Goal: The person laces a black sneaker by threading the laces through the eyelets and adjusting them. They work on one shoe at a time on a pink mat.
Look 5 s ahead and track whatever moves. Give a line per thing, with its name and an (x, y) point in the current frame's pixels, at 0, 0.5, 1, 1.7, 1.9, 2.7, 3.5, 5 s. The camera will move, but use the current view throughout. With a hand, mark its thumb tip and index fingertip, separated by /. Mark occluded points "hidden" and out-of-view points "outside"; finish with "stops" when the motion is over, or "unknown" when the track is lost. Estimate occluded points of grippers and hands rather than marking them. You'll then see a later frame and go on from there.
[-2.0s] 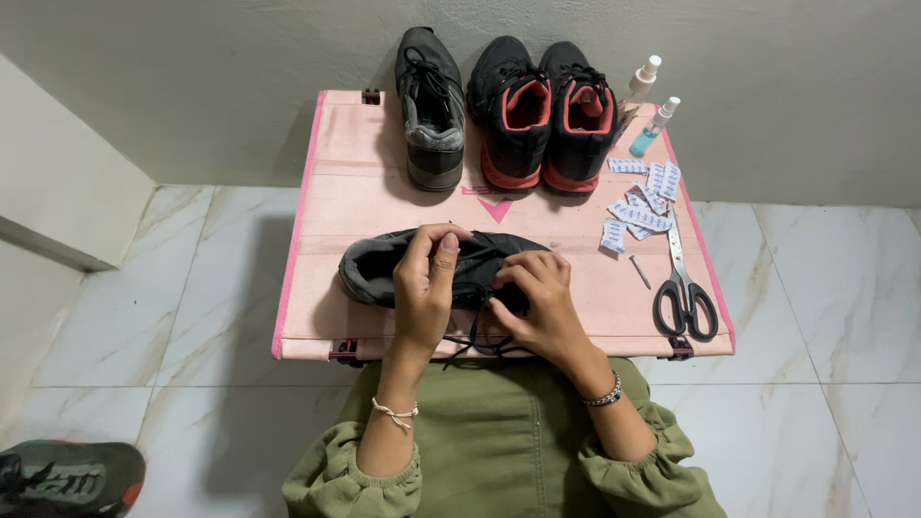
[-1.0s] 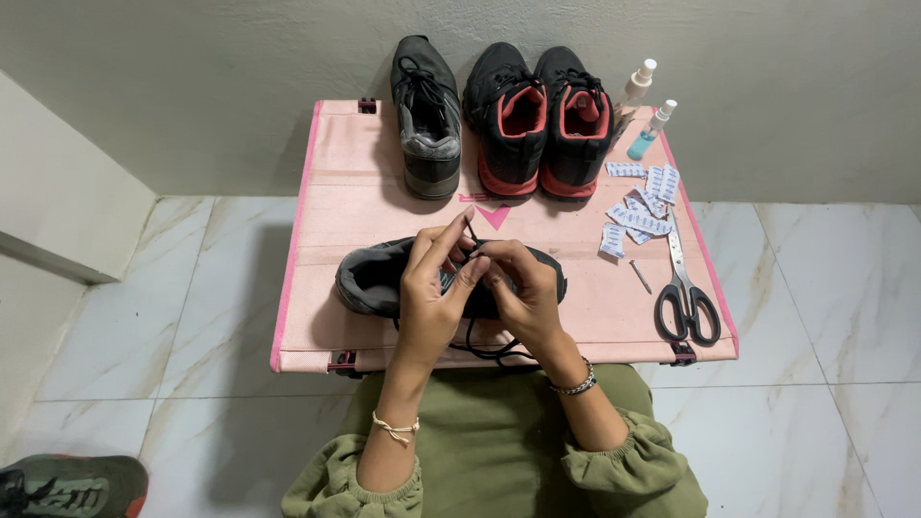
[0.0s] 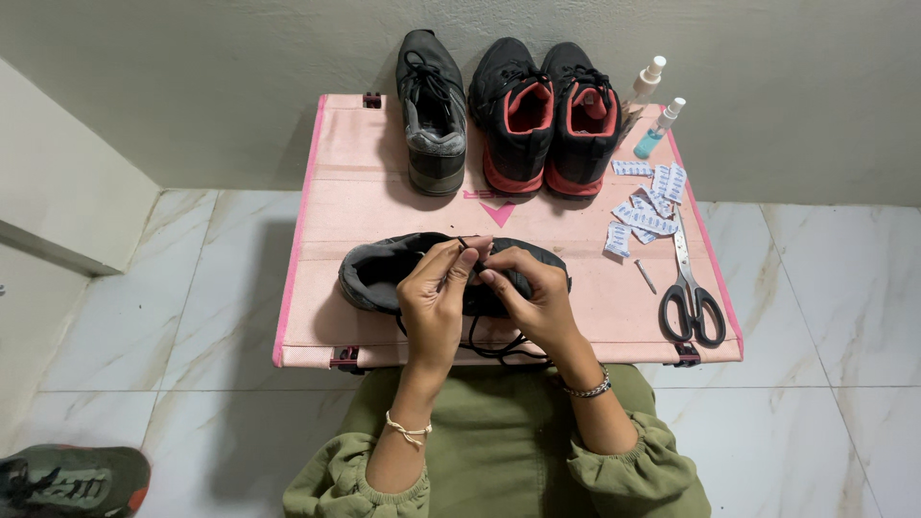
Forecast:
black shoelace: (486, 317) (488, 309) (482, 308) (469, 320) (470, 319) (482, 310) (465, 305) (463, 297)
left hand: (472, 247)/(489, 237) (439, 240)/(467, 240) (398, 235)/(420, 227) (421, 240)/(428, 219) (418, 240)/(434, 222) (407, 241)/(432, 250) (317, 232)/(336, 235) (437, 215)/(446, 243)
right hand: (483, 272)/(479, 268) (521, 266)/(508, 247) (521, 281)/(500, 258) (448, 260)/(441, 260) (448, 259)/(441, 259) (524, 278)/(519, 255) (525, 284)/(509, 259) (550, 272)/(529, 249)

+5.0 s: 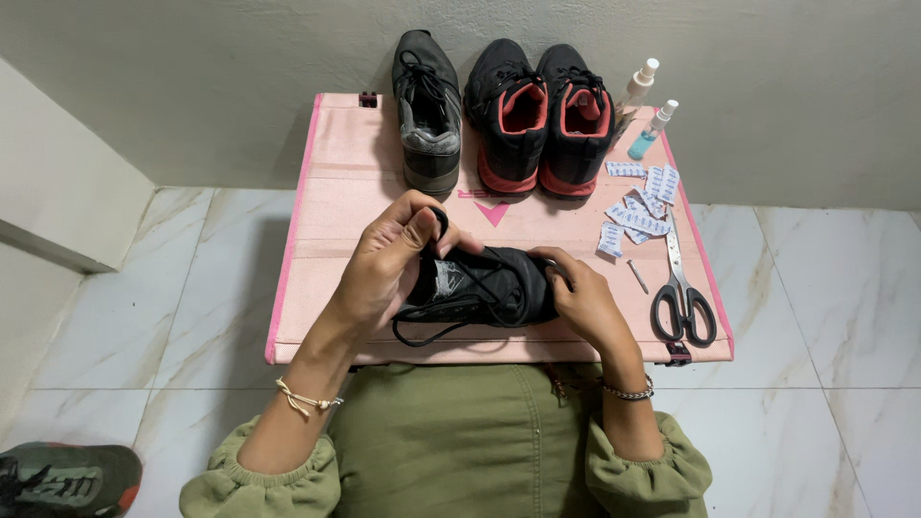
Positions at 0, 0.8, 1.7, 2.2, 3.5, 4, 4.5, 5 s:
black shoelace: (458, 291) (499, 289) (467, 299) (493, 306) (495, 282) (472, 280) (472, 272) (501, 279)
left hand: (431, 208)/(441, 236) (467, 282)/(470, 287) (502, 270)/(476, 274) (488, 267)/(472, 280) (488, 268)/(477, 282) (427, 248)/(424, 272) (436, 220)/(445, 244) (477, 279)/(480, 274)
right hand: (546, 268)/(524, 246) (547, 270)/(525, 246) (408, 357)/(420, 327) (567, 332)/(557, 344) (500, 319)/(518, 240) (498, 322)/(522, 254) stops

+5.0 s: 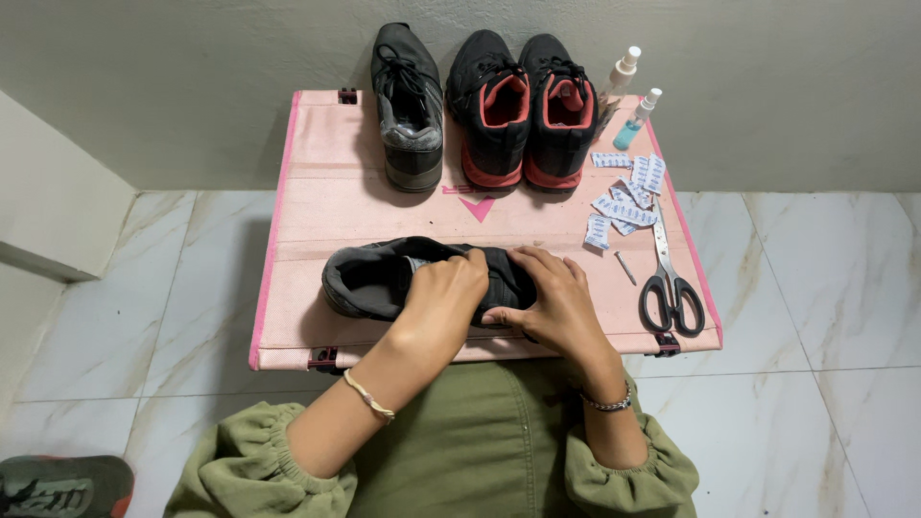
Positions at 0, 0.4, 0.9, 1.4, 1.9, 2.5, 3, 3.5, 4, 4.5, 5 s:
black shoelace: (489, 278) (480, 280) (440, 273) (437, 275) (485, 258) (514, 228) (506, 266) (498, 271) (491, 260) (512, 242) (444, 240)
left hand: (465, 278)/(468, 273) (466, 286)/(453, 285) (427, 255)/(423, 276) (438, 259)/(434, 281) (487, 207)/(481, 224) (502, 232)/(482, 184) (452, 301)/(403, 315) (417, 284)/(392, 274) (402, 262)/(391, 260) (518, 301)/(488, 263) (426, 231)/(437, 230)
right hand: (485, 320)/(509, 252) (483, 321)/(508, 255) (482, 320)/(509, 256) (484, 319)/(511, 257) (476, 337)/(501, 258) (515, 254)/(508, 229) (514, 259)/(501, 250) (503, 283)/(480, 280) (514, 272)/(485, 249) (512, 251)/(492, 221) (496, 249)/(497, 224)

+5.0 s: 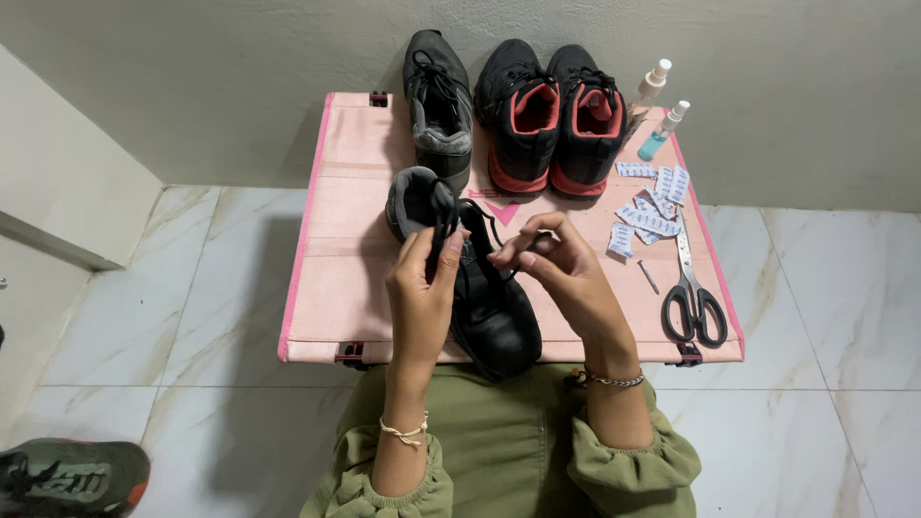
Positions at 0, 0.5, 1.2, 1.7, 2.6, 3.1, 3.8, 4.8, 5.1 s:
black shoelace: (472, 242) (499, 242) (526, 299) (517, 300) (541, 302) (534, 357) (504, 366) (497, 359) (497, 362)
left hand: (456, 232)/(466, 231) (487, 243)/(496, 228) (536, 376)/(523, 338) (505, 264)/(537, 256) (547, 318)/(537, 333) (528, 286)/(533, 306) (458, 285)/(442, 306) (446, 289)/(439, 307) (448, 292)/(445, 307)
right hand: (521, 252)/(524, 228) (494, 272)/(492, 268) (576, 236)/(565, 204) (535, 287)/(526, 231) (560, 250)/(538, 248) (529, 282)/(510, 263) (499, 286)/(503, 274) (471, 297)/(463, 288) (462, 297)/(448, 283)

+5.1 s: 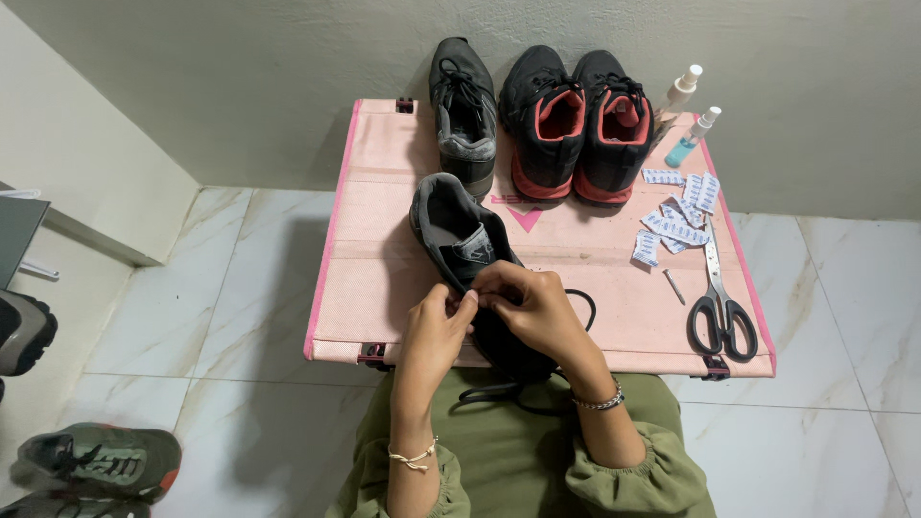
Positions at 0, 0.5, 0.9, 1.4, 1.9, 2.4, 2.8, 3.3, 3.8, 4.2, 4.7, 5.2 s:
black shoelace: (518, 366) (504, 360) (498, 343) (501, 349) (475, 313) (496, 321) (455, 309) (481, 318) (472, 325) (512, 315) (525, 267) (494, 312)
left hand: (471, 295)/(467, 310) (447, 300)/(444, 289) (430, 287)/(428, 275) (470, 307)/(453, 312) (360, 275)/(386, 278) (472, 312)/(471, 320) (391, 278)/(402, 287) (468, 305)/(458, 320) (430, 307)/(424, 305) (448, 297)/(433, 272) (438, 272)/(462, 285) (508, 318)/(514, 311)
right hand: (485, 300)/(471, 286) (500, 308)/(481, 284) (507, 300)/(496, 278) (507, 298)/(497, 284) (515, 294)/(509, 278) (531, 280)/(530, 260) (515, 285)/(510, 256) (499, 305)/(510, 306) (499, 314)/(501, 319) (532, 280)/(522, 297) (609, 257)/(593, 275) (516, 317)/(513, 318)

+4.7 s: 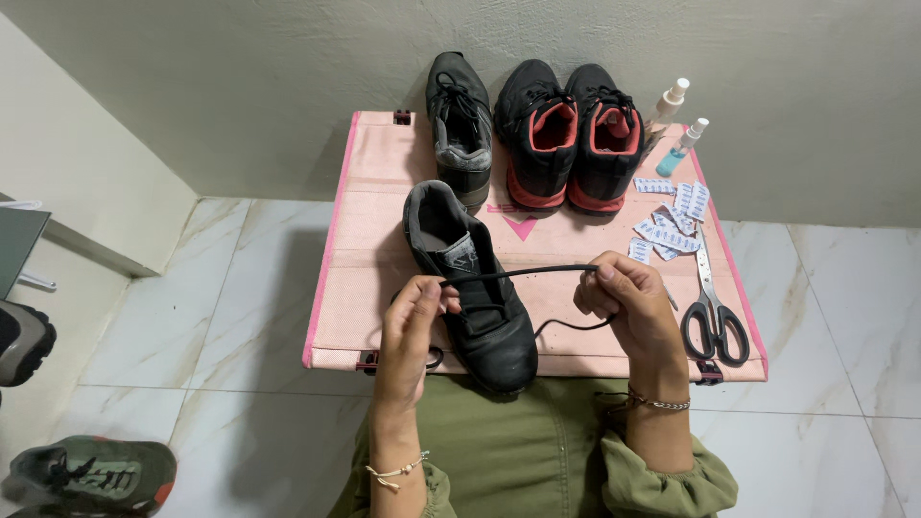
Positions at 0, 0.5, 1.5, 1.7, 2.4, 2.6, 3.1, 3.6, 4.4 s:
black shoelace: (518, 276) (488, 321) (489, 291) (483, 297) (433, 313) (423, 317) (416, 328) (496, 301) (506, 288)
left hand: (433, 282)/(456, 295) (502, 327)/(508, 320) (415, 292)/(423, 297) (421, 285)/(414, 264) (479, 300)/(480, 304) (485, 304)/(484, 308) (493, 301)/(495, 299) (478, 290)/(477, 281) (432, 286)/(438, 275)
right hand: (599, 266)/(584, 284) (509, 326)/(507, 327) (575, 279)/(575, 302) (557, 284)/(571, 306) (504, 285)/(516, 295) (497, 288)/(509, 292) (507, 286)/(509, 289) (519, 275)/(514, 280) (576, 251)/(564, 258)

